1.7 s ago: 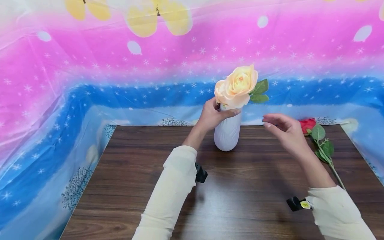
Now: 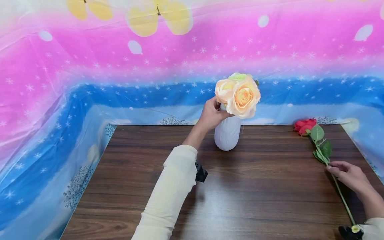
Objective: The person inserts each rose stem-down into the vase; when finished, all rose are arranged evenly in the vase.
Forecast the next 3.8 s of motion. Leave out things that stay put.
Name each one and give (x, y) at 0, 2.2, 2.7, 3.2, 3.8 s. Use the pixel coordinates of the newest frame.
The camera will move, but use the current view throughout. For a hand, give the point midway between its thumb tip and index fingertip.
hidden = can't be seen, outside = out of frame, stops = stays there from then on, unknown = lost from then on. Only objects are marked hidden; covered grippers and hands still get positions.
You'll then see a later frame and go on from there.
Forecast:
red rose with green stem: (322, 152) hidden (312, 133) (329, 98) (331, 53)

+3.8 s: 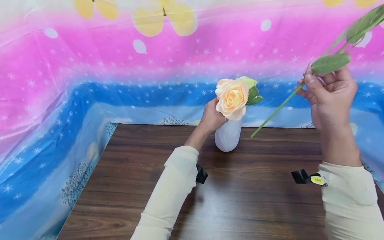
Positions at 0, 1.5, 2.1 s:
red rose with green stem: (333, 57) (277, 67) hidden
right hand: (301, 72) (242, 89) unknown

